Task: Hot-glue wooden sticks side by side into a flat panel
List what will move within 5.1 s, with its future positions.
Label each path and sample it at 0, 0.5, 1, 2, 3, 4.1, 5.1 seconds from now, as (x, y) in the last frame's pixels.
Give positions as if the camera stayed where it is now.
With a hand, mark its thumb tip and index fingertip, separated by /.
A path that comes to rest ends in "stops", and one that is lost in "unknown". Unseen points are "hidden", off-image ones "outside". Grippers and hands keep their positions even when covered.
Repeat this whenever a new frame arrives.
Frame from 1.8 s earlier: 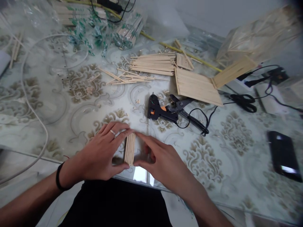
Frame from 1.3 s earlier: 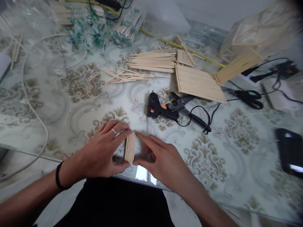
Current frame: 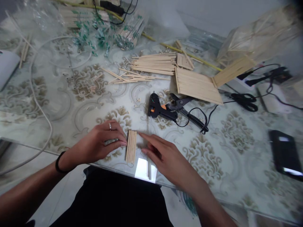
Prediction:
left hand: (124, 140)/(125, 144) (124, 146)/(123, 144) (129, 158)/(136, 137) (129, 157)/(137, 140) (130, 158)/(135, 149) (127, 157)/(137, 145) (128, 156)/(134, 149)
right hand: (142, 148)/(135, 134) (145, 148)/(147, 150) (135, 160)/(135, 136) (135, 159)/(138, 134) (148, 168)/(138, 161) (138, 171)/(133, 161) (143, 168)/(134, 157)

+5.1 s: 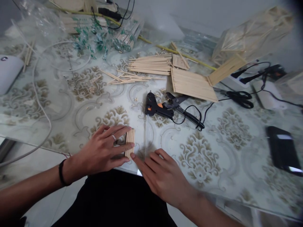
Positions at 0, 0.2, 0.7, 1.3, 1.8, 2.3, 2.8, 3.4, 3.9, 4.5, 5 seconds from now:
small panel of wooden sticks: (130, 144) (130, 144) (130, 144) (130, 144) (129, 144) (130, 144) (129, 143) (133, 139) (157, 108) (151, 109) (143, 116)
left hand: (126, 153)/(132, 146) (127, 153)/(132, 146) (127, 153)/(133, 146) (127, 153)/(133, 146) (127, 154)/(133, 147) (127, 154)/(133, 147) (127, 153)/(132, 146) (130, 155)/(136, 139) (149, 123)/(161, 106) (141, 111)/(153, 106) (147, 116)/(142, 114)
right hand: (141, 164)/(132, 154) (140, 161)/(132, 155) (144, 172)/(132, 155) (148, 158)/(131, 158) (144, 149)/(132, 149) (144, 160)/(131, 154) (145, 172)/(132, 157) (154, 143)/(146, 129) (157, 124)/(161, 91) (152, 120)/(154, 102) (147, 125)/(143, 116)

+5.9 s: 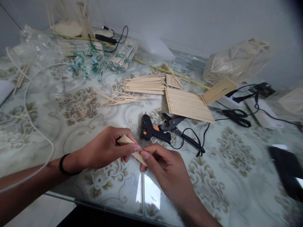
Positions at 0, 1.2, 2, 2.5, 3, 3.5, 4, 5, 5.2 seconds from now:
small panel of wooden sticks: (133, 150) (135, 145) (139, 147) (140, 148) (139, 152) (139, 158) (139, 157) (142, 164) (140, 169)
left hand: (141, 149)/(133, 154) (139, 146)/(134, 148) (140, 145)/(137, 135) (143, 150)/(132, 149) (142, 160)/(131, 159) (142, 177)/(132, 155) (141, 172)/(119, 158) (139, 187)/(108, 156) (136, 207)/(108, 158)
right hand: (142, 150)/(140, 160) (146, 152)/(138, 155) (148, 157)/(139, 152) (152, 156)/(142, 153) (154, 156)/(145, 156) (156, 158)/(148, 157) (156, 161)/(147, 159) (153, 162)/(147, 169) (151, 164)/(148, 172)

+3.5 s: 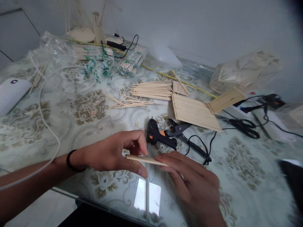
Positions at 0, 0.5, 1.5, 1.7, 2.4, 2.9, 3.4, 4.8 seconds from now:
small panel of wooden sticks: (147, 161) (148, 160) (151, 167) (150, 172) (151, 157) (153, 151) (151, 147) (160, 163)
left hand: (152, 179)/(141, 158) (152, 174)/(129, 159) (149, 189)/(118, 156) (147, 208)/(118, 159) (147, 149)/(132, 154) (147, 139)/(129, 151) (150, 145)/(136, 151) (149, 194)/(162, 132)
right hand: (164, 162)/(156, 160) (165, 165)/(155, 163) (161, 166)/(156, 172) (160, 167)/(156, 175) (159, 155)/(160, 169) (162, 153)/(154, 166) (162, 152)/(161, 168) (147, 188)/(180, 136)

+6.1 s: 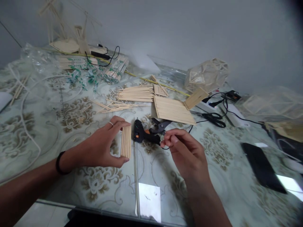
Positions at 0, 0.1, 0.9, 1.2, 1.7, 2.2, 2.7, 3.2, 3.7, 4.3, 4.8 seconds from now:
small panel of wooden sticks: (126, 142) (126, 144) (121, 154) (121, 154) (121, 154) (121, 154) (121, 154) (125, 147) (132, 144) (137, 147) (137, 146)
black hot glue gun: (143, 134) (143, 134) (143, 134) (143, 134) (143, 134) (143, 134) (143, 134) (153, 130) (168, 133) (165, 138) (164, 138)
left hand: (124, 156)/(132, 127) (124, 159)/(131, 130) (138, 158)/(138, 161) (136, 158)/(137, 161) (132, 149)/(132, 157) (114, 119)/(110, 122) (124, 170)/(130, 137) (121, 159)/(129, 134) (128, 160)/(136, 125) (134, 163)/(137, 149) (137, 159)/(125, 166)
right hand: (172, 135)/(167, 133) (173, 136)/(168, 134) (156, 150)/(148, 150) (151, 150)/(143, 149) (149, 151)/(141, 148) (157, 143)/(151, 142) (146, 141)/(142, 130) (155, 139)/(156, 128) (150, 134)/(153, 138) (140, 142)/(147, 142) (141, 143)/(144, 142)

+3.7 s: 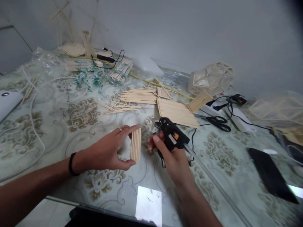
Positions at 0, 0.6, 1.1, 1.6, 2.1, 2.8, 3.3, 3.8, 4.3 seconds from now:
small panel of wooden sticks: (136, 144) (141, 147) (141, 146) (144, 146) (137, 150) (132, 139) (131, 139) stops
black hot glue gun: (171, 134) (168, 140) (168, 140) (170, 140) (164, 140) (173, 147) (165, 162) stops
left hand: (131, 160)/(140, 126) (138, 164)/(140, 150) (141, 159)/(128, 166) (136, 166)/(141, 138) (134, 169)/(139, 132) (131, 156)/(137, 124) (134, 160)/(140, 122) (134, 162)/(140, 123) (134, 163)/(141, 124)
right hand: (154, 136)/(156, 140) (143, 143)/(150, 143) (144, 144)/(147, 143) (144, 145)/(151, 142) (140, 148)/(146, 145) (161, 147)/(155, 153) (149, 171)/(154, 167) (148, 173)/(148, 168) (149, 171)/(148, 167)

